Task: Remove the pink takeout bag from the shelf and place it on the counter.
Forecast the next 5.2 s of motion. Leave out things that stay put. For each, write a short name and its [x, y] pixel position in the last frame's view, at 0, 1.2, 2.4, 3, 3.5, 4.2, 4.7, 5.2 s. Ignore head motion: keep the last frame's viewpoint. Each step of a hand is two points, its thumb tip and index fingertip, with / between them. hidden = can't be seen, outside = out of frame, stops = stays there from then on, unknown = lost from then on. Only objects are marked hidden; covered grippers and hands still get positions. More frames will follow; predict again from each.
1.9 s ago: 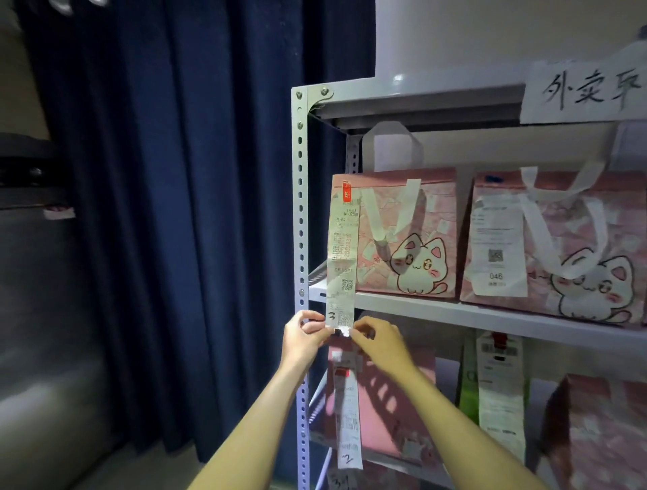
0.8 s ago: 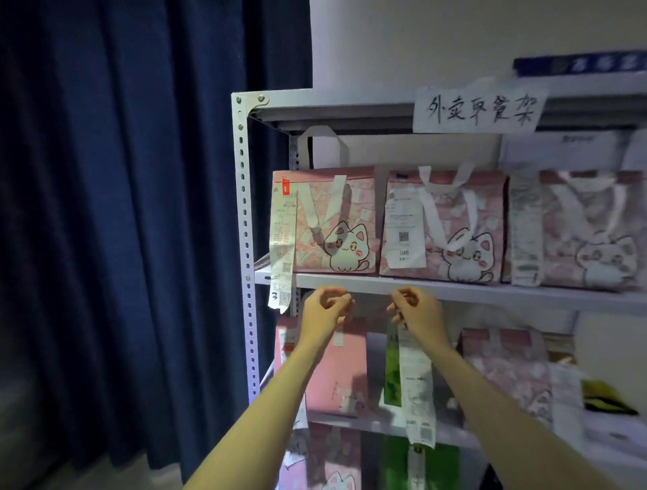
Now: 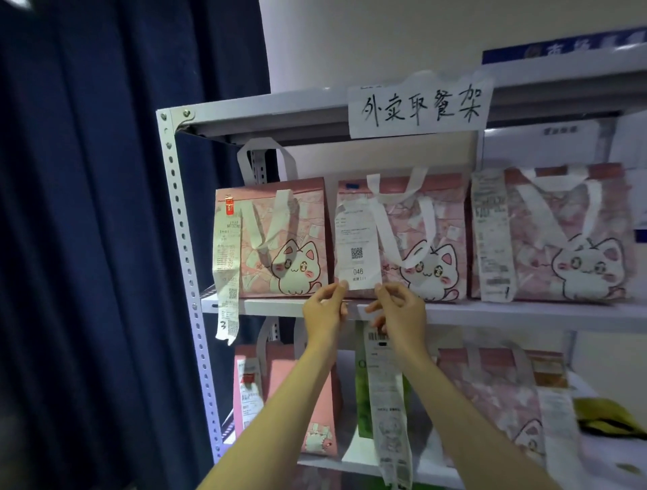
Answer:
pink takeout bag with cat print and orange-topped receipt: [495, 402] [495, 402] [495, 402] [496, 407] [516, 454] outside hidden hidden
left hand: [345, 282]/[345, 287] [489, 294]/[490, 300] [508, 404]/[509, 413] [465, 429]/[461, 418] [471, 477]/[467, 463] outside outside unknown
right hand: [378, 285]/[375, 290] [516, 291]/[511, 298] [595, 429]/[598, 436] [584, 448]/[588, 454] outside outside unknown

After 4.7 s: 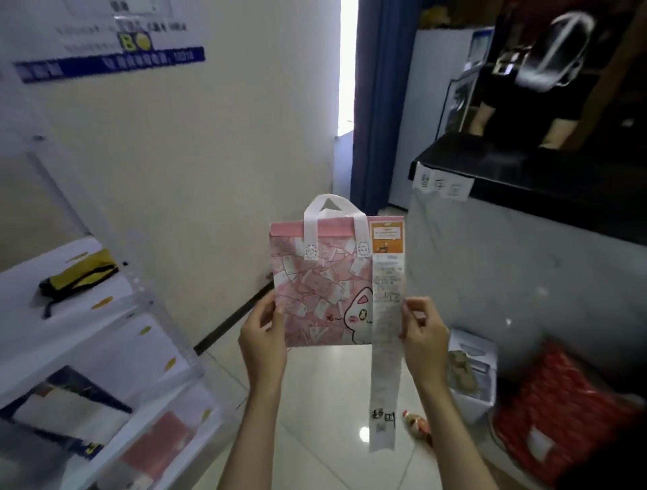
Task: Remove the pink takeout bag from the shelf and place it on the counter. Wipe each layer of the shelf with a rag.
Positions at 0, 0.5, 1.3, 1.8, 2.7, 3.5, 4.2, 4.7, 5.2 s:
pink takeout bag with cat print and orange-topped receipt: [337, 282] [448, 217] [467, 126] [471, 125] [464, 123] [464, 123] hidden hidden hidden
left hand: [282, 301]/[280, 289] [398, 226]/[392, 213] [426, 148]/[423, 132] [434, 151]/[432, 131] [426, 160]/[429, 150] [351, 259]/[350, 257] [155, 355]/[157, 349] outside outside
right hand: [403, 305]/[399, 310] [496, 254]/[492, 254] [501, 156]/[501, 154] [500, 153]/[500, 152] [491, 174]/[491, 170] [392, 258]/[389, 258] [208, 337]/[206, 339] outside outside

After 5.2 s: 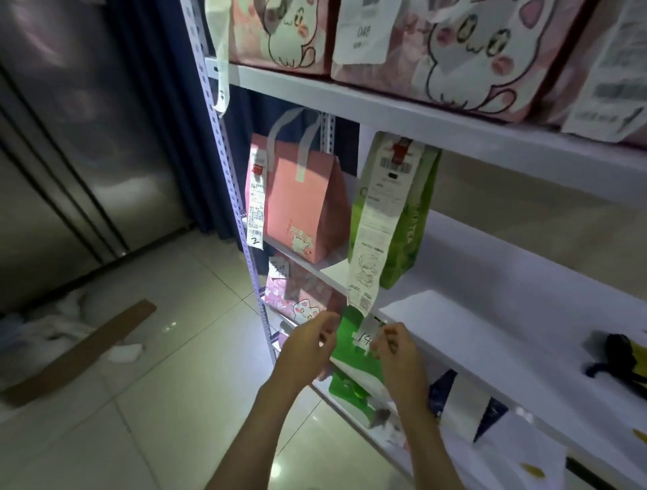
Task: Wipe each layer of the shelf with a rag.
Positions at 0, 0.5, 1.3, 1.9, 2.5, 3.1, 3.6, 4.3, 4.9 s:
left hand: [334, 335]/[340, 320] [353, 302]/[348, 294] [269, 271]/[273, 272] [240, 241]/[239, 244] [234, 277]/[233, 279] [264, 320]/[267, 323] [312, 385]/[316, 390] [392, 420]/[398, 431] [433, 438]/[434, 435]
right hand: [379, 333]/[376, 340] [370, 312]/[366, 312] [290, 287]/[286, 289] [259, 248]/[254, 246] [249, 285]/[246, 286] [283, 354]/[278, 354] [347, 420]/[341, 421] outside/[446, 487] [476, 481]/[478, 473]

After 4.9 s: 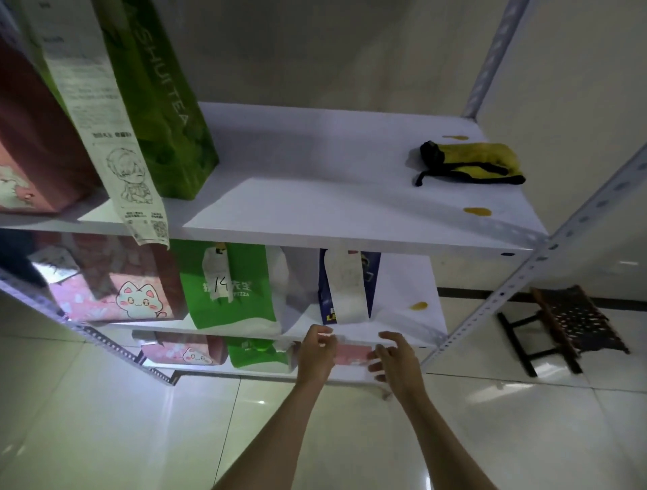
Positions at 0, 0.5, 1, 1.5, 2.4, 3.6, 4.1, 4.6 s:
left hand: [332, 336]/[332, 333] [341, 323]/[339, 326] [335, 333]/[328, 346] [337, 345]/[334, 344] [304, 369]/[303, 374] [243, 378]/[245, 382] [247, 385]/[246, 387] [242, 392]/[240, 393]
right hand: [379, 345]/[379, 337] [366, 326]/[365, 324] [359, 344]/[356, 351] [356, 362]/[356, 369] [332, 370]/[328, 372] [264, 388]/[260, 396] [269, 383]/[271, 386] [269, 388]/[277, 389]

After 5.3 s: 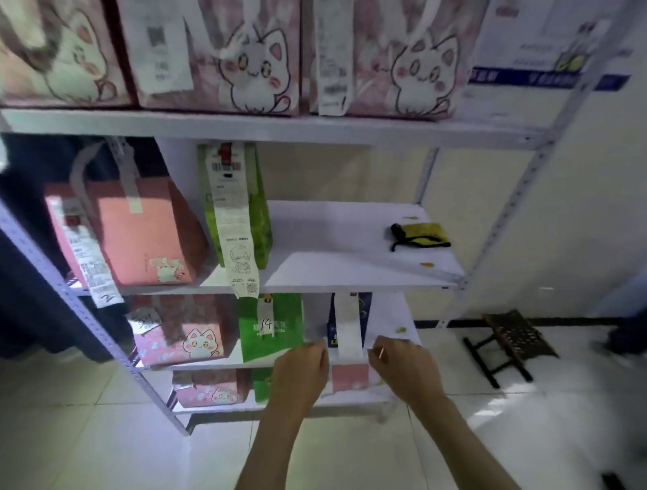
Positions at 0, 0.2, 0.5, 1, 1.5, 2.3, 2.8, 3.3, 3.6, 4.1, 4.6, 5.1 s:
yellow rag with black trim: [421, 235] [421, 235] [421, 235] [421, 235] [421, 235] [421, 235] [421, 235] [416, 235] [404, 244] [411, 244] [438, 249] [421, 272]
left hand: [324, 347]/[323, 357] [387, 355]/[385, 367] [514, 366]/[508, 376] [628, 358]/[621, 367] [558, 278]/[554, 284] [523, 223]/[522, 233] [492, 225]/[488, 234] [462, 234]/[456, 240] [467, 244]/[469, 249] [497, 198]/[496, 215] [489, 190]/[505, 202] [495, 184]/[508, 185]
right hand: [371, 349]/[380, 361] [442, 355]/[457, 371] [571, 380]/[588, 399] outside [597, 282]/[609, 289] [531, 222]/[531, 227] [487, 224]/[483, 227] [442, 228]/[436, 232] [428, 244]/[408, 229] [436, 243]/[418, 231] [446, 238]/[455, 233] [444, 265]/[432, 267]

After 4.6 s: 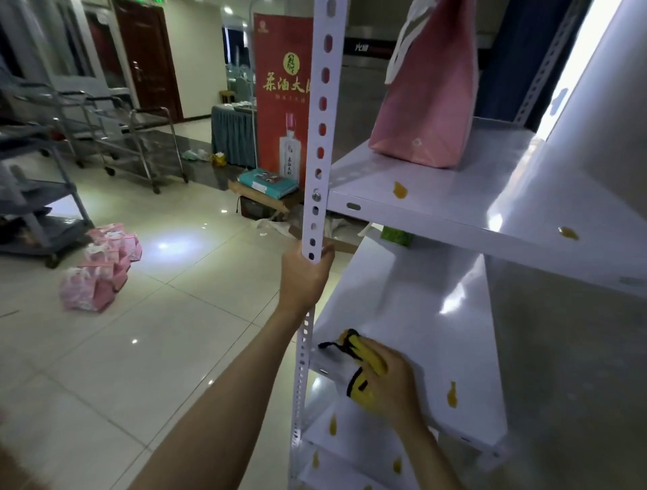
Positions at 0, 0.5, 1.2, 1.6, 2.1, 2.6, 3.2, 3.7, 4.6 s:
yellow rag with black trim: [364, 366] [340, 332] [340, 355] [339, 352] [421, 372] [436, 374] [402, 362] [418, 362] [367, 345]
left hand: [331, 243]/[315, 265] [330, 239]/[328, 258] [333, 240]/[319, 261] [330, 243]/[319, 262] [332, 249]/[321, 264] [328, 247]/[321, 259] [329, 247]/[321, 260] [328, 246]/[319, 259] [326, 244]/[327, 260]
right hand: [368, 364]/[354, 339] [328, 330]/[329, 313] [335, 341]/[330, 335] [338, 340]/[330, 327] [418, 359]/[411, 340] [432, 366]/[431, 348] [404, 377]/[389, 344] [416, 359]/[413, 336] [371, 353]/[359, 328]

